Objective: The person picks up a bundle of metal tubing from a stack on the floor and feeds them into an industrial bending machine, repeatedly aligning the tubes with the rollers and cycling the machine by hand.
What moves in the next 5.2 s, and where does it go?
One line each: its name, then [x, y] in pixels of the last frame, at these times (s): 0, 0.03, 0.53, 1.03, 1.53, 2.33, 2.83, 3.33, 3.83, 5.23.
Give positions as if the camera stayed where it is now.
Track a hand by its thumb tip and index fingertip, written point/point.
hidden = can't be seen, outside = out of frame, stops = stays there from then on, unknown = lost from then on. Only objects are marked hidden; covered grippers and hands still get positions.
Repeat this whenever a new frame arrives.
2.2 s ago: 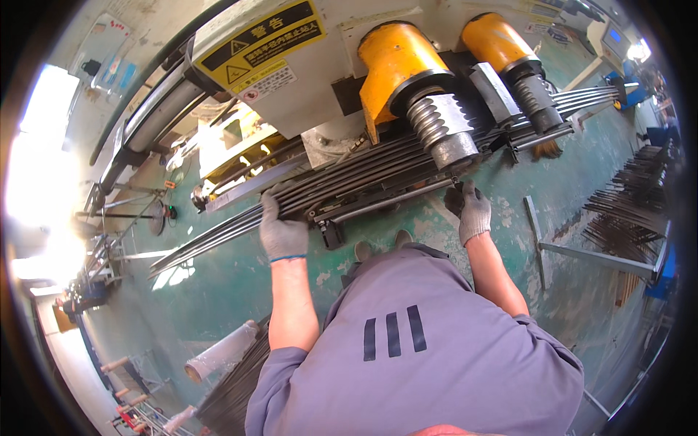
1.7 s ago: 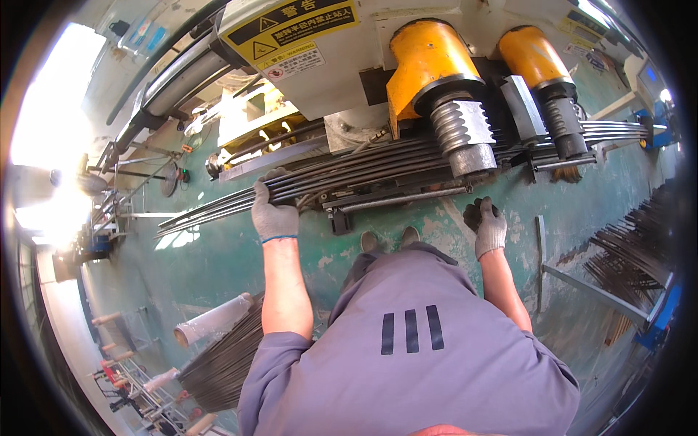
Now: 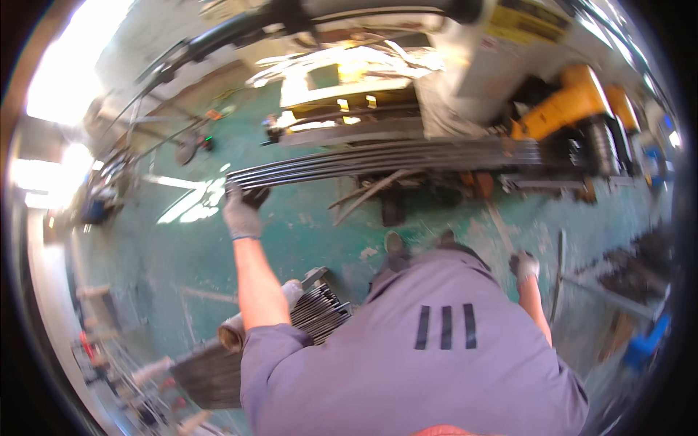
bundle of dark metal tubes: [480, 153] [483, 151] [521, 169] [521, 192] [530, 155] [587, 151] [624, 166] [610, 158] stops
left hand: [233, 181]/[239, 171] [232, 182]/[237, 172] [239, 201]/[255, 183] [438, 186]/[433, 177] [461, 176]/[460, 161] [467, 143]/[470, 126] [598, 9]/outside unknown
right hand: [523, 248]/[518, 252] [521, 248]/[517, 251] [521, 225]/[519, 229] [538, 211]/[537, 211] [538, 237]/[534, 242] [609, 178]/[606, 170] [616, 163]/[608, 155] [601, 137]/[601, 133] [607, 139]/[606, 135] [600, 141]/[599, 133]

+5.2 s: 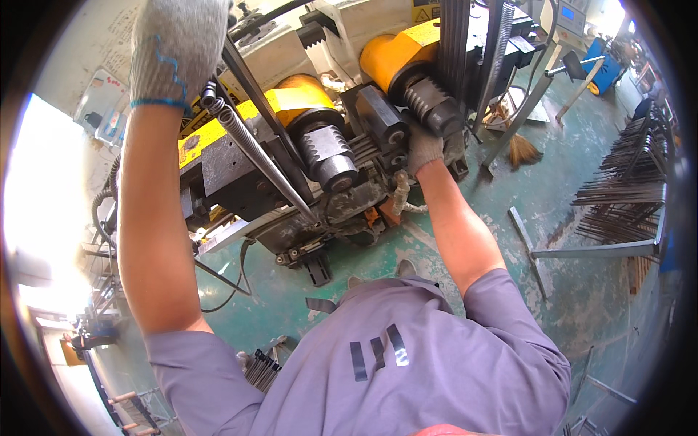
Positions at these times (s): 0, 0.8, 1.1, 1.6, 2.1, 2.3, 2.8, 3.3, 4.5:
bundle of dark metal tubes: [364, 149] [371, 154] [372, 153] [402, 153] [574, 262] [627, 285] [657, 224] hidden hidden
left hand: outside [228, 24]/[219, 17] [231, 24]/[217, 20] [207, 32]/[203, 33] [391, 268]/[382, 242] [496, 279]/[500, 264] [576, 253]/[571, 243] [511, 301]/[505, 294] outside
right hand: [406, 119]/[404, 111] [399, 129]/[401, 121] [396, 129]/[398, 123] [404, 133]/[404, 128] [573, 236]/[574, 233] [638, 263]/[639, 261] [662, 233]/[660, 237] [622, 227]/[624, 223] [314, 399]/[290, 385]

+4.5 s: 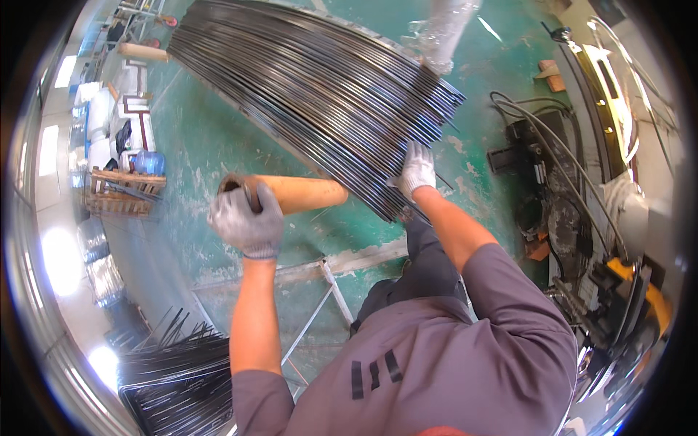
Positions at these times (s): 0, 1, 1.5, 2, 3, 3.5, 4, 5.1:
bundle of dark metal tubes: hidden [307, 109] [329, 130] [399, 229] [589, 342] [618, 323] [631, 311] [624, 291]
left hand: [261, 184]/[251, 196] [261, 188]/[255, 203] [297, 225]/[265, 216] [360, 181]/[375, 188] [620, 301]/[619, 300] [646, 276]/[644, 278] [648, 114]/[648, 123] [648, 163]/[648, 172]
right hand: [393, 181]/[414, 144] [383, 163]/[388, 160] [422, 210]/[434, 210] [493, 352]/[506, 356] [569, 376]/[575, 363] [606, 349]/[604, 349] [614, 356]/[611, 352] [608, 319]/[604, 317]

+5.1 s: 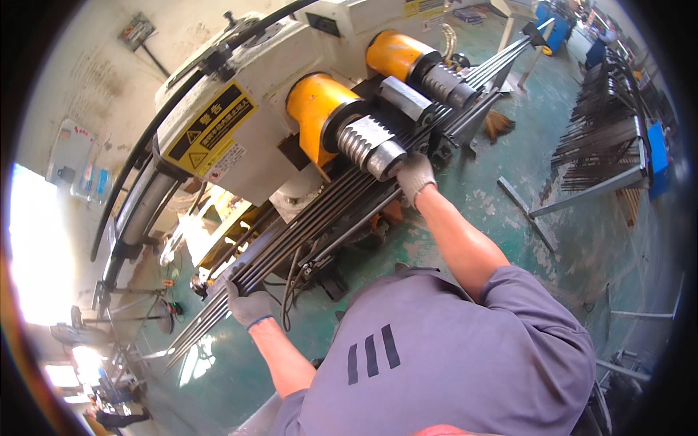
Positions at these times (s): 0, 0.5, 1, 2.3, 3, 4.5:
bundle of dark metal tubes: [349, 187] [355, 189] [346, 193] [298, 238] [373, 214] [372, 140]
left hand: [228, 280]/[234, 268] [245, 267]/[251, 255] [256, 257]/[263, 245] [176, 353]/[181, 342] [218, 349]/[222, 333] [214, 293]/[222, 276]
right hand: [392, 164]/[395, 164] [430, 180]/[425, 189] [421, 194]/[419, 203] [436, 257]/[438, 261] [439, 228]/[442, 233] [439, 167]/[441, 163]

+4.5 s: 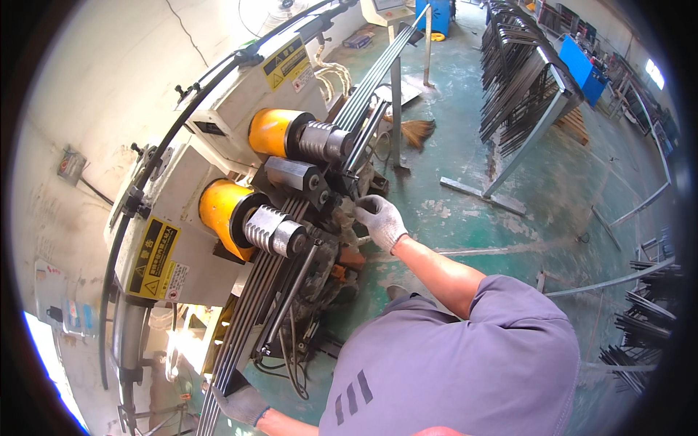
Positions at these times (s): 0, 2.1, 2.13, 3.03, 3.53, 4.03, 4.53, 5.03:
bundle of dark metal tubes: [294, 210] [303, 202] [303, 201] [302, 208] [305, 204] [305, 206] [314, 205] [497, 177]
left hand: [213, 388]/[215, 372] [149, 128]/[138, 116] [149, 128]/[137, 116] [139, 148]/[131, 146] [138, 165]/[125, 154] [139, 170]/[127, 159] [141, 164]/[125, 158] [444, 239]/[412, 228]
right hand: [357, 211]/[359, 205] [302, 168]/[304, 160] [302, 167]/[304, 159] [306, 176]/[305, 172] [310, 173]/[311, 171] [309, 180]/[309, 173] [317, 193]/[304, 187] [472, 174]/[470, 174]

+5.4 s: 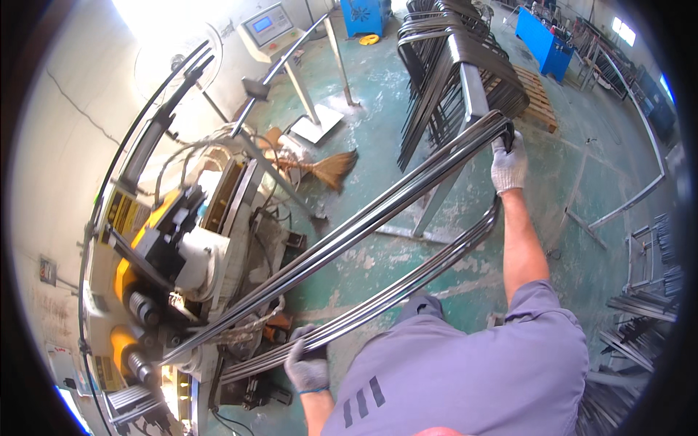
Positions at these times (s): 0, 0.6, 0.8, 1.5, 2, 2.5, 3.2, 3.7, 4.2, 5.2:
bundle of dark metal tubes: [502, 180] [461, 63] hidden hidden hidden hidden hidden hidden hidden hidden
left hand: [299, 344]/[300, 330] [376, 264]/[373, 258] [373, 300]/[368, 294] outside outside outside outside outside outside outside
right hand: [496, 135]/[503, 133] [476, 56]/[473, 52] [469, 70]/[465, 61] [323, 328]/[319, 319] outside outside outside outside outside/[303, 434] [238, 337]/[239, 337]

